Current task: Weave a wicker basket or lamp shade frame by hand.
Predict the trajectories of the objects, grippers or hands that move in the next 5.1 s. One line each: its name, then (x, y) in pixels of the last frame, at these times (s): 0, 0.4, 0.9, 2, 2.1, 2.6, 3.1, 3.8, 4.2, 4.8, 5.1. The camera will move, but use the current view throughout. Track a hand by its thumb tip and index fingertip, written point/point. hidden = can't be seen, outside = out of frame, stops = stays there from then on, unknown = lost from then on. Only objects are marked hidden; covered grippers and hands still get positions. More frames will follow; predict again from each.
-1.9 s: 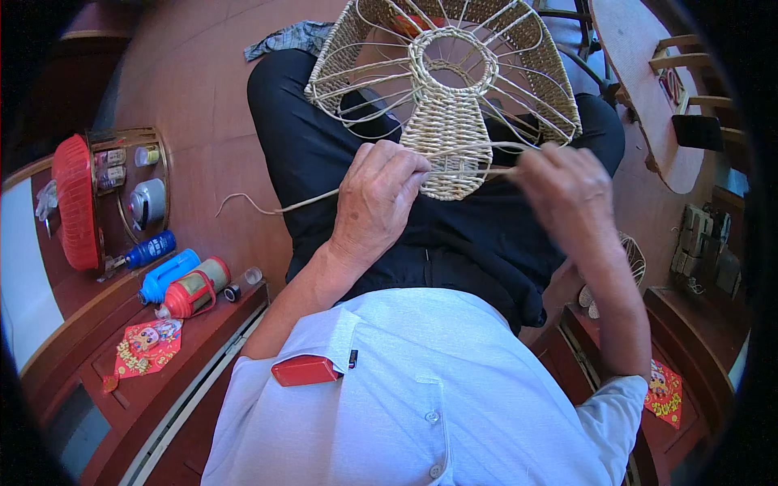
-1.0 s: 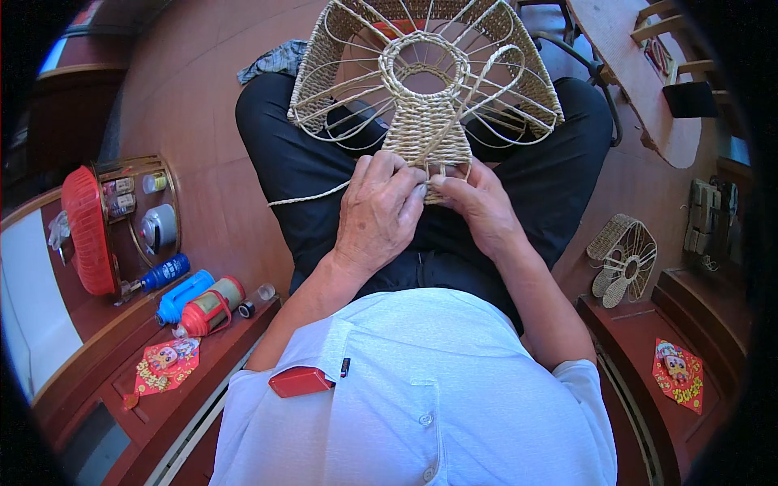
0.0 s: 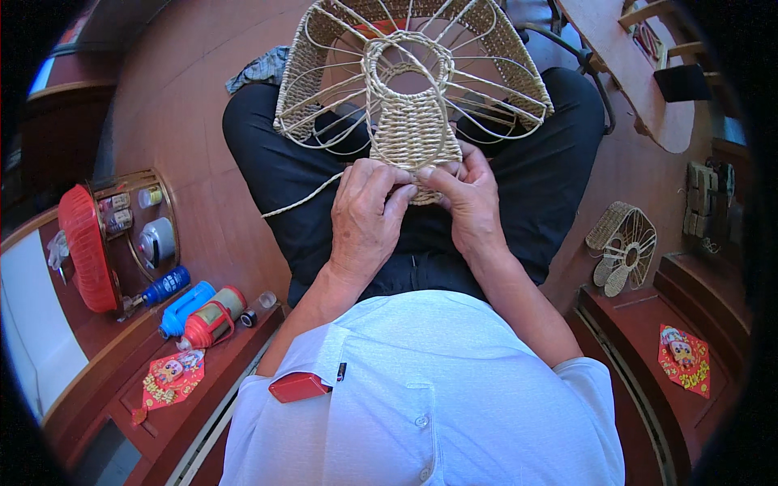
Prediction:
twisted straw cord: (434, 83) (368, 101) (380, 108) (556, 182) (572, 185) (596, 212) (542, 174) (527, 180) (509, 201) (594, 218) (586, 215)
left hand: (408, 189)/(404, 181) (407, 190)/(403, 181) (403, 190)/(400, 180) (468, 182)/(465, 179) (468, 181)/(466, 176) (463, 181)/(461, 173) (431, 167)/(422, 166) (438, 168)/(433, 162) (458, 181)/(462, 170) (482, 175)/(474, 170) (442, 166)/(432, 168)
right hand: (427, 170)/(440, 141) (438, 170)/(454, 143) (452, 170)/(443, 154) (636, 195)/(641, 187) (662, 208)/(664, 209) (733, 261)/(730, 257) (465, 194)/(461, 173) (443, 166)/(450, 134) (508, 212)/(504, 184) (698, 283)/(701, 281) (704, 265)/(713, 249)

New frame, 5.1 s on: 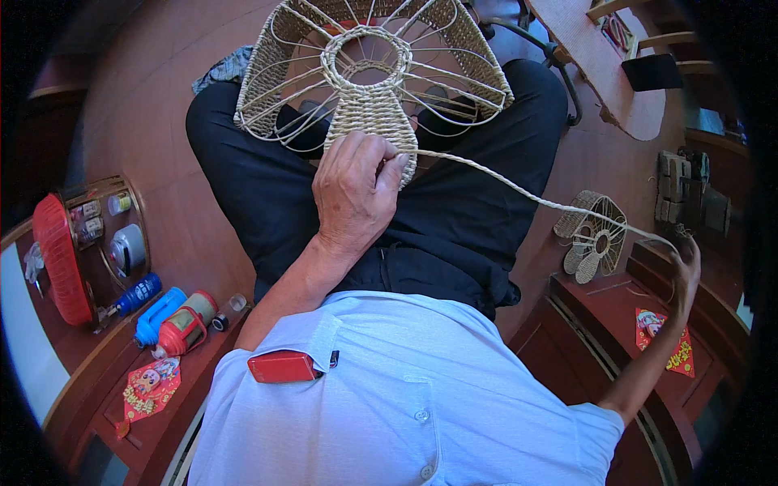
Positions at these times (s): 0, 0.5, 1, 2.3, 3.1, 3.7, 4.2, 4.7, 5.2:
twisted straw cord: (553, 204) (489, 183) (482, 199) (517, 191) (316, 149) (466, 167) (476, 169) (471, 168) (306, 162)
left hand: (400, 157)/(389, 160) (388, 161)/(379, 159) (387, 159)/(389, 152) (381, 179)/(380, 165) (252, 111)/(257, 104) (317, 154)/(314, 149) (357, 166)/(359, 140) (340, 165)/(346, 142) (264, 160)/(270, 142)
right hand: (678, 248)/(687, 232) (402, 155)/(400, 140) (403, 158)/(409, 138) (404, 165)/(428, 165) (383, 190)/(373, 166) (376, 202)/(374, 169) (375, 200)/(380, 175) (374, 196)/(380, 176) (372, 195)/(360, 166)

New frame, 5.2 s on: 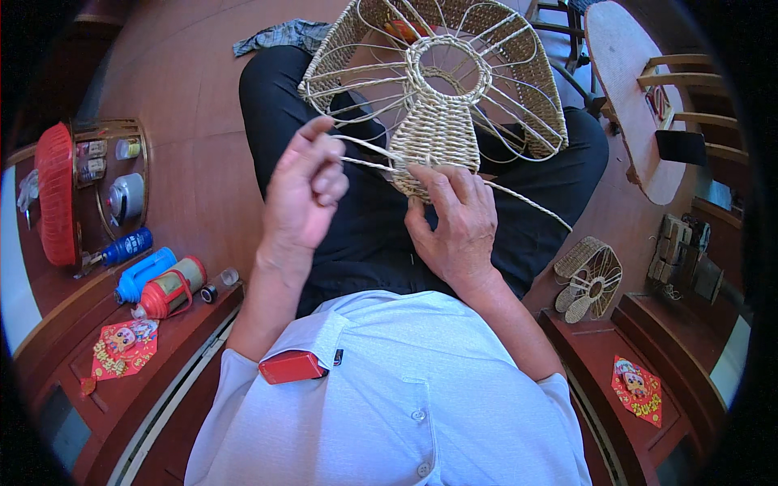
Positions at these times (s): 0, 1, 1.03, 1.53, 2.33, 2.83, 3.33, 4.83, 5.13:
twisted straw cord: (365, 152) (225, 167) (224, 168) (266, 167) (311, 156) (309, 168) (305, 164) (314, 157) (311, 159)
left hand: (323, 138)/(331, 121) (70, 176)/(75, 180) (66, 179)/(72, 182) (188, 156)/(193, 142) (370, 169)/(386, 162) (394, 161)/(413, 159) (382, 161)/(387, 168) (285, 139)/(284, 125) (364, 184)/(369, 168)
right hand: (420, 201)/(419, 170) (390, 171)/(403, 173) (391, 170)/(403, 173) (393, 171)/(403, 173) (396, 173)/(407, 177) (427, 187)/(429, 162) (415, 184)/(418, 165) (392, 170)/(406, 175) (391, 169)/(406, 175)

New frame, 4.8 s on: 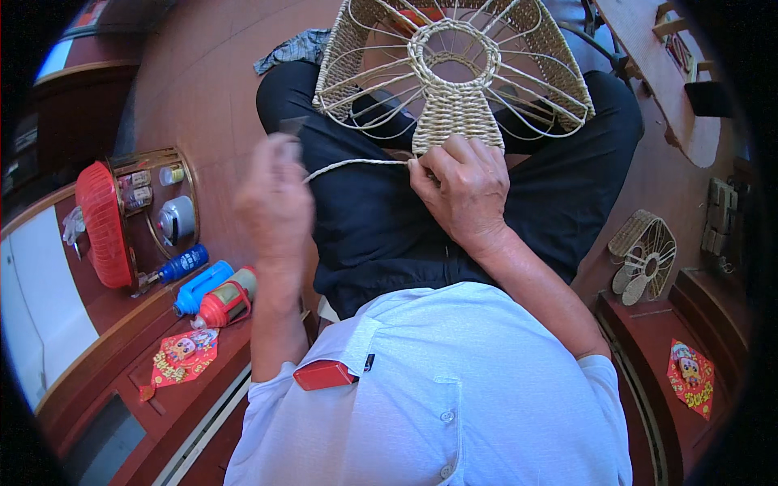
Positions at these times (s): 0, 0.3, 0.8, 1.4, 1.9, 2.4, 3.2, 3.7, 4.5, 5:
twisted straw cord: (340, 164) (339, 166) (346, 173) (345, 177) (459, 160) (562, 105) (532, 114) (547, 121) (376, 72) (370, 79)
left hand: (308, 152)/(305, 138) (395, 183)/(398, 166) (399, 152)/(424, 149) (411, 154)/(429, 154) (430, 169)/(426, 160) (446, 164)/(444, 158) (448, 176)/(448, 161) (446, 174)/(443, 163) stops
right hand: (420, 166)/(434, 168) (418, 164)/(433, 168) (436, 171)/(439, 160) (434, 166)/(442, 158) (489, 185)/(510, 177) (648, 97)/(652, 78) (460, 163)/(454, 140) (466, 161)/(467, 139) (480, 158)/(495, 135) (480, 160)/(492, 130)

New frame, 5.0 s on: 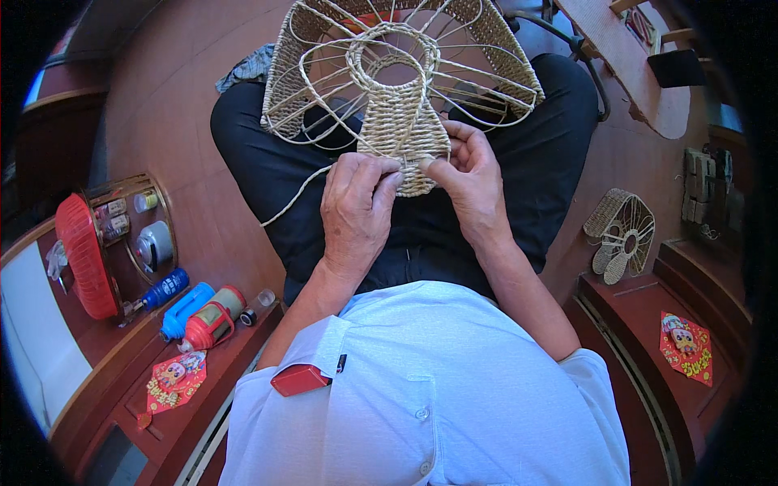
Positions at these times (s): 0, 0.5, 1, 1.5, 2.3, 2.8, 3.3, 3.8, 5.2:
twisted straw cord: (314, 92) (310, 102) (308, 109) (490, 158) (581, 185) (554, 134) (525, 140) (506, 187) (523, 157)
left hand: (395, 179)/(392, 169) (391, 178)/(391, 167) (394, 179)/(393, 168) (459, 175)/(457, 161) (451, 161)/(446, 155) (419, 161)/(406, 162) (417, 158)/(414, 155) (454, 168)/(450, 155) (417, 158)/(406, 158)
right hand: (430, 159)/(442, 127) (436, 156)/(435, 137) (449, 153)/(431, 142) (550, 154)/(545, 150) (714, 210)/(711, 203) (446, 166)/(444, 150) (436, 154)/(441, 130) (522, 199)/(522, 174) (432, 156)/(441, 139)

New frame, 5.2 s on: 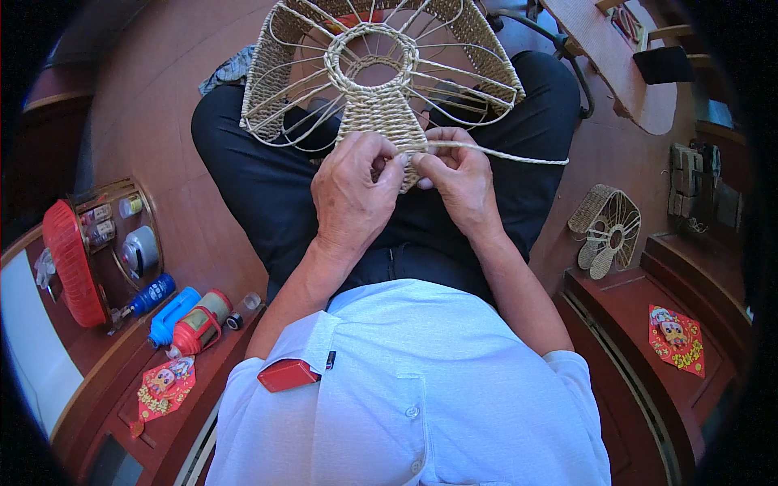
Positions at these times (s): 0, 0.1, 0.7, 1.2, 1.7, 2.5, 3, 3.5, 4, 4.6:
twisted straw cord: (504, 156) (500, 148) (494, 162) (496, 165) (497, 164) (483, 159) (357, 164) (465, 164) (483, 168) (491, 168)
left hand: (396, 158)/(385, 159) (394, 156)/(385, 156) (374, 150)/(376, 142) (378, 165)/(378, 156) (388, 163)/(385, 158) (385, 163)/(380, 145) (304, 150)/(309, 138) (363, 106)/(371, 96) (329, 153)/(336, 145) (373, 161)/(380, 126)
right hand: (412, 156)/(421, 139) (415, 155)/(424, 134) (414, 157)/(408, 147) (414, 156)/(401, 147) (412, 157)/(408, 140) (411, 160)/(422, 136) (402, 184)/(396, 164) (395, 192)/(388, 169) (383, 194)/(386, 167) (386, 184)/(391, 169)

